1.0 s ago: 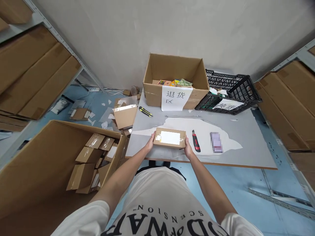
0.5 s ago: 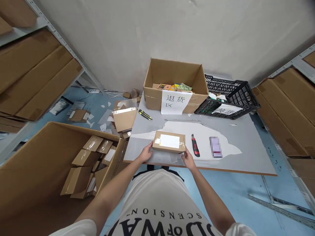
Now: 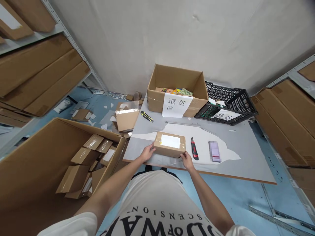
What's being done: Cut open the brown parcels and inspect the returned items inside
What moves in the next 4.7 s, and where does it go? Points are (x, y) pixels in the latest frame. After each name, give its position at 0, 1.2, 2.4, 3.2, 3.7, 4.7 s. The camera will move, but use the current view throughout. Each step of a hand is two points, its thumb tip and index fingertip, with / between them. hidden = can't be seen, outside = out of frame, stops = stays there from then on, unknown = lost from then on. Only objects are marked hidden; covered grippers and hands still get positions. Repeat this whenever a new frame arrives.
left hand: (156, 149)/(157, 143) (160, 145)/(159, 139) (156, 155)/(155, 146) (158, 142)/(158, 138) (159, 142)/(158, 138) (157, 149)/(156, 142)
right hand: (181, 154)/(180, 151) (184, 145)/(182, 147) (181, 159)/(184, 150) (186, 146)/(183, 145) (185, 143)/(183, 146) (183, 157)/(184, 148)

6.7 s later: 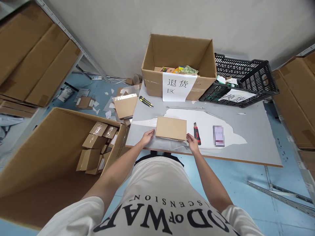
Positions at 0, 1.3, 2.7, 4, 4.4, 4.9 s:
red and black utility knife: (197, 134) (197, 134) (199, 131) (154, 117) (154, 117) (159, 120)
left hand: (156, 134)/(156, 129) (161, 127)/(159, 121) (164, 137)/(164, 129) (169, 144)/(169, 130) (167, 146)/(168, 131) unknown
right hand: (187, 137)/(187, 133) (190, 126)/(188, 129) (195, 139)/(198, 131) (173, 125)/(165, 121) (175, 124)/(164, 122) (179, 125)/(168, 122)

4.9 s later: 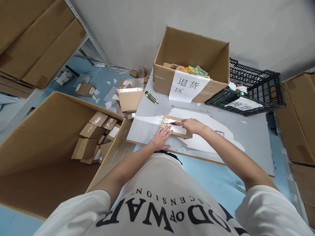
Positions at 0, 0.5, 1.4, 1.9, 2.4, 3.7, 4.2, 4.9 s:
red and black utility knife: (179, 124) (194, 127) (206, 134) (207, 139) (201, 139) (202, 149) (204, 150) (195, 141)
right hand: (185, 127)/(174, 122) (199, 129)/(189, 126) (213, 140)/(205, 133) (209, 145)/(209, 136) (204, 142)/(203, 134) (204, 152)/(202, 144) (207, 154)/(208, 146) (197, 142)/(196, 141)

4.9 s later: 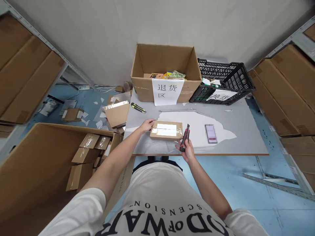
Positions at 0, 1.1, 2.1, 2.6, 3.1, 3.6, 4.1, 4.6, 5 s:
red and black utility knife: (185, 138) (176, 113) (184, 146) (186, 141) (185, 116) (188, 119) (188, 133) stops
left hand: (156, 122)/(156, 120) (162, 143)/(161, 142) (162, 115)/(162, 110) (162, 117)/(163, 117) unknown
right hand: (187, 139)/(186, 138) (176, 113)/(177, 113) (186, 147)/(185, 146) (187, 141)/(187, 141) (184, 117)/(185, 117) (188, 122)/(188, 121) (190, 135)/(188, 132) stops

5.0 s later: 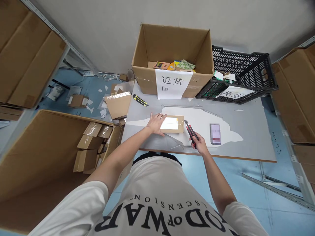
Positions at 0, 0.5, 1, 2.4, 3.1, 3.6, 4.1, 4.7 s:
red and black utility knife: (191, 134) (191, 133) (193, 132) (196, 137) (191, 135) (188, 145) stops
left hand: (165, 136)/(167, 115) (164, 136)/(167, 115) (164, 135)/(167, 115) (164, 138)/(166, 121) (162, 146)/(164, 130) stops
right hand: (193, 136)/(191, 131) (192, 135)/(190, 131) (194, 135)/(192, 130) (196, 142)/(198, 136) (190, 137)/(195, 131) (170, 125)/(169, 116) (173, 121)/(169, 116) (171, 110)/(178, 113)

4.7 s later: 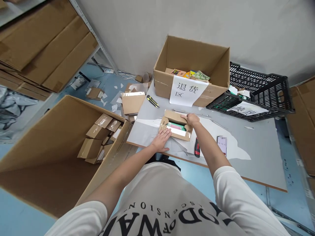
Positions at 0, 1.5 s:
left hand: (169, 150)/(172, 133) (162, 132)/(166, 117)
right hand: (182, 115)/(187, 119) (182, 140)/(177, 135)

